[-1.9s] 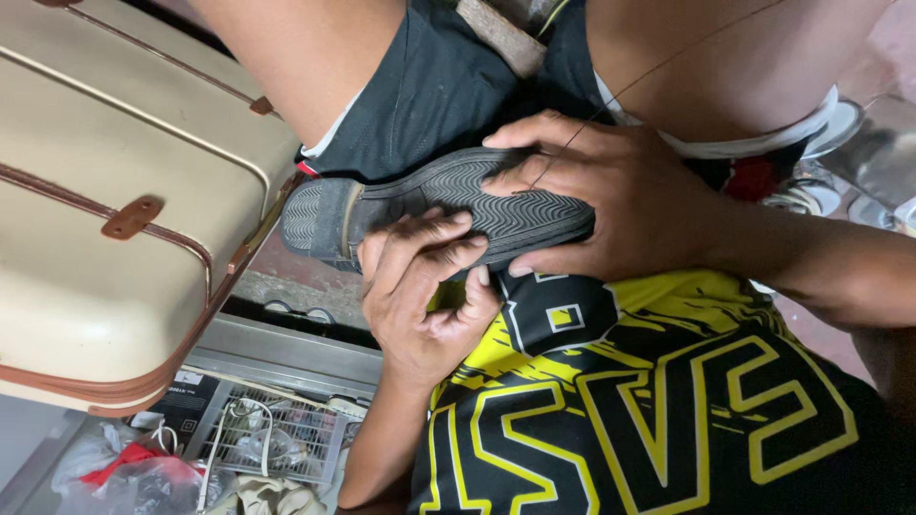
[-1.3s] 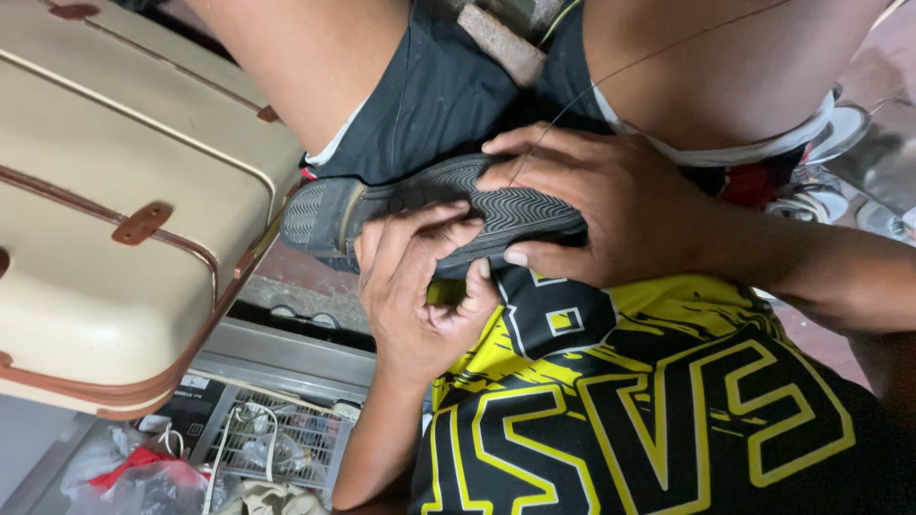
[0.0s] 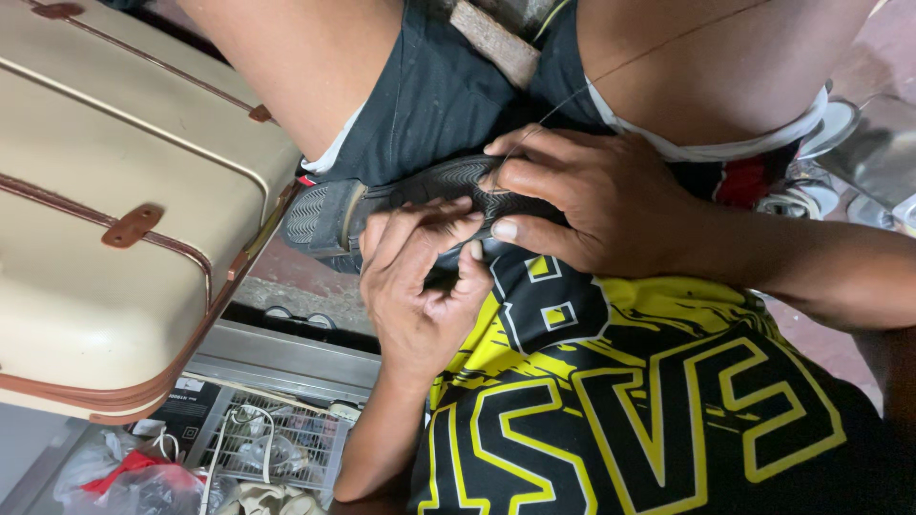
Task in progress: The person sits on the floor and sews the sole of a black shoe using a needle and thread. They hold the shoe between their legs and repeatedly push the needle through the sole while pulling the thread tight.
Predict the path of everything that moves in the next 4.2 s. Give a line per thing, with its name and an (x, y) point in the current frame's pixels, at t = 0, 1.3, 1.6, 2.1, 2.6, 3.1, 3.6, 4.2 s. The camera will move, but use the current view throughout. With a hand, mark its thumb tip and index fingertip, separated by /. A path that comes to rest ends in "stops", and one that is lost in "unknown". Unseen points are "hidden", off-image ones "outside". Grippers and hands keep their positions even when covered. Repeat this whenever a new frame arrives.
black leather shoe: (429, 203) (423, 219) (430, 222) (432, 220) (421, 204) (403, 211) (406, 158) (401, 156)
black sewing thread: (601, 77) (614, 104) (619, 104) (608, 79) (637, 39) (733, 47) (804, 90) (804, 90)
left hand: (476, 246)/(474, 217) (477, 279)/(457, 248) (477, 278)/(455, 252) (451, 286)/(408, 252) (285, 300)/(316, 282) (415, 321)/(374, 211) (317, 184)/(288, 88) (359, 207)/(306, 84)
right hand: (503, 238)/(501, 185) (519, 293)/(505, 200) (521, 294)/(508, 203) (526, 285)/(510, 192) (526, 260)/(523, 169) (535, 296)/(562, 188) (551, 303)/(519, 162) (612, 295)/(575, 213)

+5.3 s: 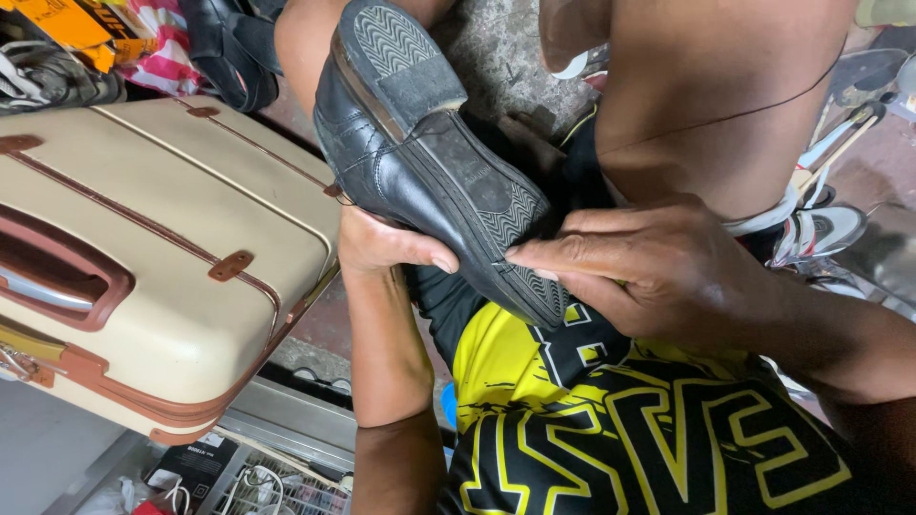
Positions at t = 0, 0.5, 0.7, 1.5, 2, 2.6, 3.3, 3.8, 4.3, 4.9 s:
black leather shoe: (437, 169) (464, 127) (487, 125) (477, 120) (471, 113) (473, 105) (495, 111) (563, 112) (574, 109) (563, 102)
wooden-handled stitching awl: (507, 259) (559, 209) (577, 197) (580, 191) (577, 180) (577, 181) (643, 175) (750, 175) (761, 174) (740, 167)
black sewing thread: (708, 123) (708, 123) (708, 123) (708, 123) (708, 123) (708, 123) (646, 90) (586, 123) (540, 149) (857, 28)
left hand: (450, 264)/(436, 161) (508, 222)/(501, 170) (529, 217)/(524, 157) (542, 214)/(521, 163) (550, 194)/(517, 150) (552, 190)/(525, 153) (354, 97)/(368, 125) (259, 80)/(251, 44) (469, 157)/(465, 154) (377, 80)/(376, 91)
right hand: (554, 275)/(513, 250) (607, 221)/(569, 199) (629, 207)/(589, 186) (623, 200)/(596, 181) (627, 212)/(592, 172) (598, 191)/(599, 177) (656, 182)/(612, 168) (711, 190)/(683, 172) (726, 186)/(696, 172) (708, 171)/(664, 158)

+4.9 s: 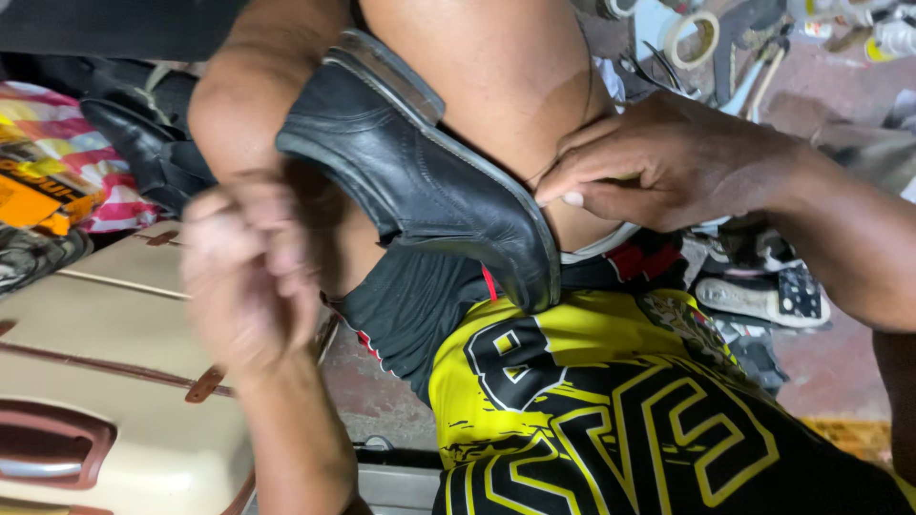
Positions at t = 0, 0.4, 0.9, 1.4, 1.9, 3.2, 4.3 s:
black leather shoe: (426, 175) (411, 175) (398, 189) (390, 189) (396, 192) (406, 166) (386, 180)
wooden-handled stitching awl: (608, 183) (588, 186) (520, 216) (500, 216) hidden hidden (521, 274)
black sewing thread: (587, 100) (575, 104) (549, 128) (533, 131) (542, 135) (540, 122) (542, 136)
left hand: (241, 229)/(248, 235) (352, 202)/(364, 218) (418, 231)/(418, 205) (427, 228)/(424, 207) (414, 233)/(418, 207) (529, 220)/(528, 198) (404, 283)/(390, 241)
right hand: (580, 195)/(539, 193) (580, 197)/(536, 198) (551, 207)/(526, 207) (542, 227)/(511, 202) (540, 227)/(524, 192) (573, 263)/(565, 226) (502, 257)/(496, 241)

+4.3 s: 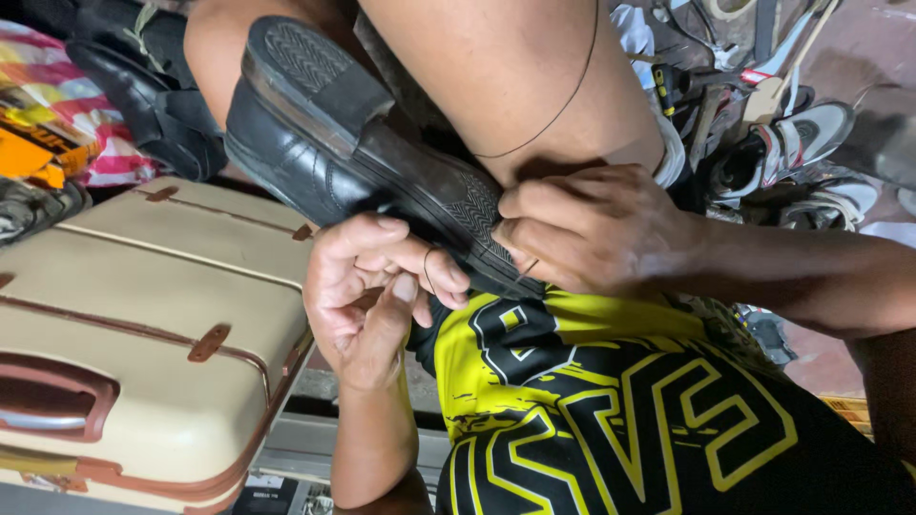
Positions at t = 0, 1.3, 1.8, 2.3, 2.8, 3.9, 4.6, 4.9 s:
black leather shoe: (386, 164) (368, 188) (375, 172) (368, 173) (361, 170) (389, 171) (390, 169) (392, 190)
wooden-handled stitching awl: (530, 266) (597, 71) hidden hidden hidden (541, 210) (548, 213) (571, 220)
black sewing thread: (558, 114) (548, 149) (543, 148) (562, 164) (549, 130) (546, 85) (544, 82) (555, 110)
left hand: (405, 276)/(389, 232) (528, 300)/(451, 151) (515, 299)/(446, 163) (515, 308)/(458, 158) (523, 288)/(434, 138) (338, 228)/(313, 253) (357, 224)/(363, 212) (374, 230)/(391, 200)
right hand: (510, 247)/(504, 231) (612, 145)/(595, 97) (558, 131)/(589, 117) (597, 144)/(586, 113) (620, 223)/(571, 168) (487, 271)/(473, 183) (516, 274)/(490, 143) (565, 281)/(519, 158)

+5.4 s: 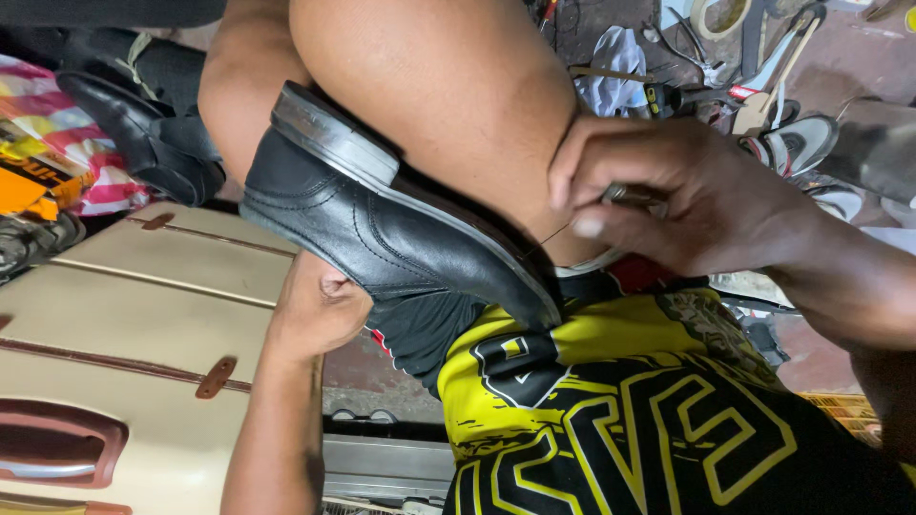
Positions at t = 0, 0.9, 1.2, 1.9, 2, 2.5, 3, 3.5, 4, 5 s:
black leather shoe: (398, 222) (393, 231) (397, 203) (391, 277) (392, 282) (388, 276) (365, 227) (373, 204) (377, 207) (420, 195)
wooden-handled stitching awl: (621, 193) (539, 168) (551, 214) (498, 351) (493, 361) (484, 354) (497, 267) (501, 238) (505, 237) (610, 186)
black sewing thread: (555, 233) (582, 118) (563, 132) (642, 185) (642, 185) (642, 185) (642, 185) (642, 185) (642, 185) (570, 240)
left hand: (364, 279)/(383, 257) (385, 307)/(391, 270) (470, 261)/(436, 219) (412, 356)/(371, 271) (414, 361)/(365, 269) (424, 357)/(390, 283) (453, 298)/(432, 257) (476, 268)/(438, 229) (489, 267)/(439, 225) (319, 264)/(329, 269)
right hand: (572, 224)/(588, 223) (511, 196)/(530, 223) (531, 184)/(512, 224) (562, 352)/(522, 337) (554, 364)/(508, 347) (551, 358)/(503, 337) (553, 273)/(503, 259) (554, 237)/(507, 225) (554, 241)/(516, 231) (568, 219)/(546, 213)

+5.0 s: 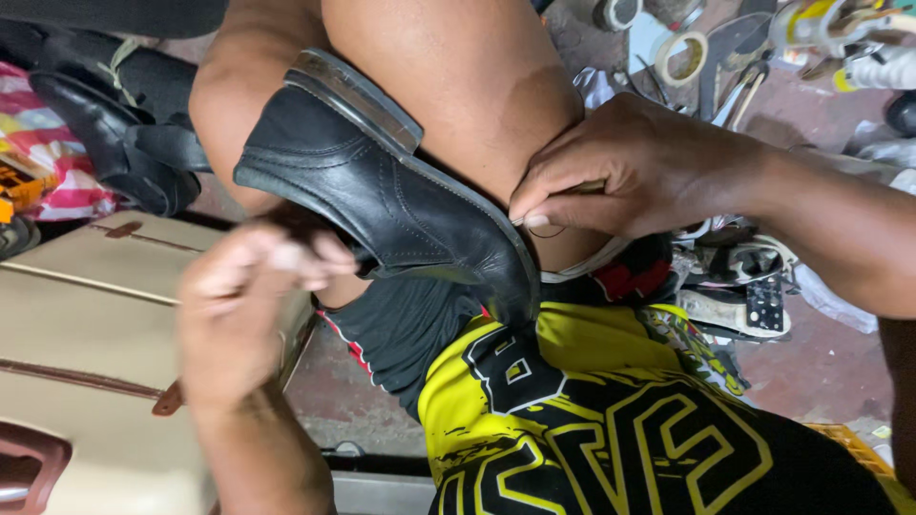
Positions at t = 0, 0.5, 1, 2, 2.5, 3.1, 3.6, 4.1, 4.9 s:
black leather shoe: (401, 193) (455, 181) (459, 184) (405, 206) (405, 204) (400, 210) (397, 203) (379, 189) (373, 186)
wooden-handled stitching awl: (580, 190) (640, 174) (638, 176) (553, 232) (516, 238) (519, 235) (568, 201) (538, 222) (634, 237)
black sewing thread: (544, 235) (297, 227) (247, 167) (584, 122) (581, 134) (576, 128) (536, 205) (552, 164) (560, 261)
left hand: (297, 257)/(307, 264) (259, 244)/(254, 218) (419, 254)/(402, 255) (415, 244)/(413, 218) (441, 249)/(436, 225) (418, 250)/(426, 225) (289, 247)/(284, 244) (524, 218)/(516, 199) (479, 272)/(477, 206)
right hand: (541, 221)/(521, 214) (598, 211)/(574, 202) (593, 211)/(572, 206) (556, 229)/(535, 226) (547, 249)/(521, 225) (553, 248)/(565, 209) (599, 210)/(621, 180) (576, 241)/(565, 212) (593, 271)/(585, 273)

